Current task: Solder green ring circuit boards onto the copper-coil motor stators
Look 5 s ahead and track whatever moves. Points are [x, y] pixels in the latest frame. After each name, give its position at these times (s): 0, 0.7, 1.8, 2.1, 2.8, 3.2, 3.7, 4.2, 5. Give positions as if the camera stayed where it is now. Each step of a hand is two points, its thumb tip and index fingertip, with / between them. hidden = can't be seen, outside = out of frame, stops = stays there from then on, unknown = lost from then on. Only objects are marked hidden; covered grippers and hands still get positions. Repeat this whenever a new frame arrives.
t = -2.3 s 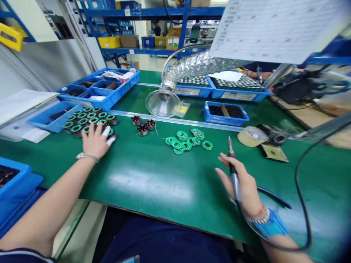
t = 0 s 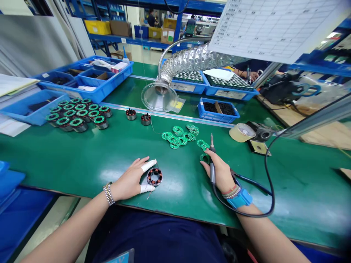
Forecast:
soldering iron: [212, 168] [199, 190] [208, 190] [203, 196] [199, 194] [217, 202] [228, 206] [229, 202] [227, 202]
copper-coil motor stator: [155, 177] [160, 184] [159, 186] [161, 189] [156, 179] [160, 184] [163, 186] stops
green ring circuit board: hidden hidden [191, 172] [188, 182] [188, 181] [184, 184] stops
left hand: [153, 187]/[157, 162] [158, 197]/[158, 165] [164, 199]/[165, 173] [164, 199]/[168, 172] [159, 190]/[157, 171] [161, 195]/[163, 176] [164, 196]/[166, 177] stops
right hand: [202, 160]/[204, 152] [185, 183]/[185, 172] [188, 181]/[192, 170] [188, 184]/[189, 174] [189, 185]/[185, 176] [199, 192]/[195, 184] [205, 199]/[200, 194] stops

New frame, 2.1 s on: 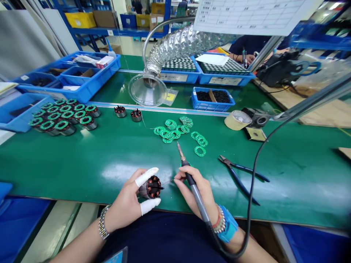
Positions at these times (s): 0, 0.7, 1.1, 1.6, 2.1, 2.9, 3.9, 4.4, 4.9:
soldering iron: [195, 191] [193, 188] [210, 196] [221, 199] [222, 195] [220, 195] [265, 163] [281, 133] [300, 148]
copper-coil motor stator: [150, 188] [146, 178] [150, 183] [153, 185] stops
left hand: [157, 197]/[159, 170] [152, 189]/[149, 169] [154, 193]/[154, 173] [158, 194]/[158, 174] [158, 194]/[158, 174] [158, 193]/[158, 173] [157, 191]/[158, 173] stops
right hand: [180, 180]/[180, 169] [183, 180]/[177, 171] [192, 187]/[187, 180] [199, 193]/[192, 189] [201, 192]/[194, 188] [199, 193]/[193, 188] [242, 154]/[244, 149] [265, 129]/[267, 124] [276, 136]/[276, 139]

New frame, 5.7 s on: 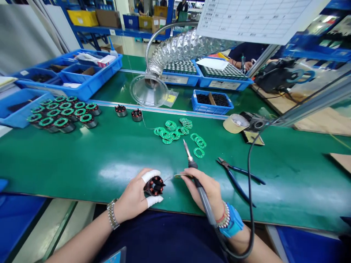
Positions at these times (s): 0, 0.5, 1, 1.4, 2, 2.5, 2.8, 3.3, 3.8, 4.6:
soldering iron: [201, 190] [193, 182] [170, 189] [166, 184] [168, 193] [166, 191] [167, 190] [170, 191] stops
green ring circuit board: [178, 175] [168, 180] [155, 184] [154, 179] [156, 187] stops
left hand: [160, 197]/[160, 174] [161, 197]/[155, 173] [158, 195]/[155, 172] [158, 195]/[155, 173] [158, 197]/[157, 174] [158, 195]/[156, 173] [156, 195]/[156, 176] [149, 192]/[152, 173] [146, 180]/[146, 182] [149, 183]/[147, 185]
right hand: [185, 179]/[183, 173] [170, 190]/[175, 164] [151, 198]/[151, 175] [147, 191]/[150, 167] [148, 197]/[151, 173] [150, 196]/[150, 173] [152, 192]/[154, 170] [152, 196]/[155, 171] [155, 193]/[153, 174] [153, 197]/[152, 172]

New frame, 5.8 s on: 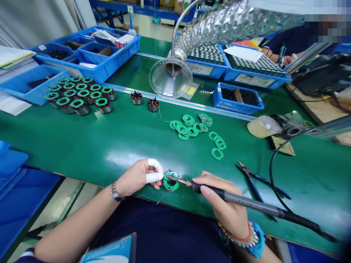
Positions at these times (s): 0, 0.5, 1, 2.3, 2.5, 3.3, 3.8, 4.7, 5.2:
soldering iron: [225, 196] [225, 197] [196, 194] [190, 204] [210, 205] [220, 212] [220, 213] [189, 202] [190, 203]
left hand: [167, 177]/[161, 177] [166, 176]/[161, 177] [168, 177]/[162, 176] [167, 184]/[162, 186] [166, 185]/[161, 186] [164, 185]/[160, 187] [164, 185]/[160, 188] [165, 183]/[161, 192] [153, 187]/[161, 182]
right hand: [200, 187]/[193, 183] [199, 188]/[191, 184] [179, 191]/[171, 176] [176, 190]/[169, 182] [193, 195]/[189, 181] [200, 205]/[189, 199] [201, 206]/[190, 199] [173, 195]/[172, 183] [174, 194]/[172, 182]

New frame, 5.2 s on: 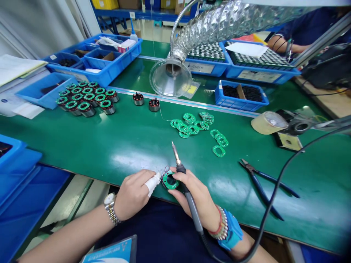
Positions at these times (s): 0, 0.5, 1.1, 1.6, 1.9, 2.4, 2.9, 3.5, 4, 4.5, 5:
soldering iron: [189, 197] [189, 197] [189, 198] [189, 197] [197, 194] [195, 194] [194, 193] [194, 193] [200, 189] [199, 189] [196, 191]
copper-coil motor stator: [170, 180] [170, 180] [171, 180] [171, 180] [173, 180] [174, 180] [174, 180] [174, 180] [175, 180] [175, 181] [178, 182]
green ring circuit board: [171, 180] [171, 180] [172, 180] [172, 180] [175, 179] [174, 180] [175, 179] [174, 180] [176, 181] [176, 181] [180, 182]
left hand: [154, 182]/[161, 178] [158, 183]/[164, 176] [160, 179]/[163, 181] [160, 194]/[169, 182] [155, 180]/[160, 172] [165, 172]/[164, 171] [164, 173]/[162, 175] [161, 182]/[170, 177] [162, 183]/[166, 183] [167, 183]/[169, 186] [170, 192]/[170, 192]
right hand: [173, 190]/[171, 178] [173, 189]/[171, 177] [173, 189]/[171, 177] [174, 189]/[172, 177] [178, 193]/[180, 172] [177, 189]/[178, 173] [177, 189]/[177, 174] [176, 189]/[177, 173] [183, 189]/[183, 171] [182, 189]/[181, 171] [177, 194]/[182, 170]

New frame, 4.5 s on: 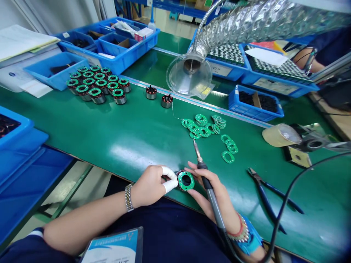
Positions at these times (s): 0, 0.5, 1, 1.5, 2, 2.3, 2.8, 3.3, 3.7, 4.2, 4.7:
soldering iron: [211, 193] [207, 194] [209, 193] [208, 193] [208, 192] [208, 190] [207, 192] [230, 183] [246, 179] [246, 175] [257, 179]
copper-coil motor stator: [185, 181] [189, 183] [190, 182] [189, 181] [187, 179] [187, 179] [188, 179] [165, 159] [119, 105] [122, 96] [124, 87]
copper-coil motor stator: [151, 93] [151, 93] [151, 93] [151, 93] [151, 93] [151, 93] [151, 93] [151, 93] [151, 93] [151, 93] [152, 115]
green ring circuit board: [186, 181] [191, 183] [191, 181] [190, 181] [188, 179] [187, 178] [188, 179] [166, 157] [120, 103] [122, 93] [123, 84]
left hand: [176, 182]/[177, 185] [179, 191]/[178, 192] [179, 189]/[187, 175] [180, 180]/[185, 179] [178, 182]/[181, 179] [174, 186]/[182, 178] [173, 187]/[186, 172] [165, 166]/[163, 141] [126, 113]/[124, 99] [134, 89]/[128, 75] [157, 122]/[152, 118]
right hand: [191, 190]/[193, 172] [185, 194]/[195, 171] [186, 190]/[195, 172] [186, 190]/[194, 172] [186, 190]/[194, 171] [185, 191]/[194, 171] [186, 190]/[194, 171] [208, 178]/[218, 165] [225, 173]/[238, 159] [228, 169]/[239, 157] [241, 167]/[255, 159]

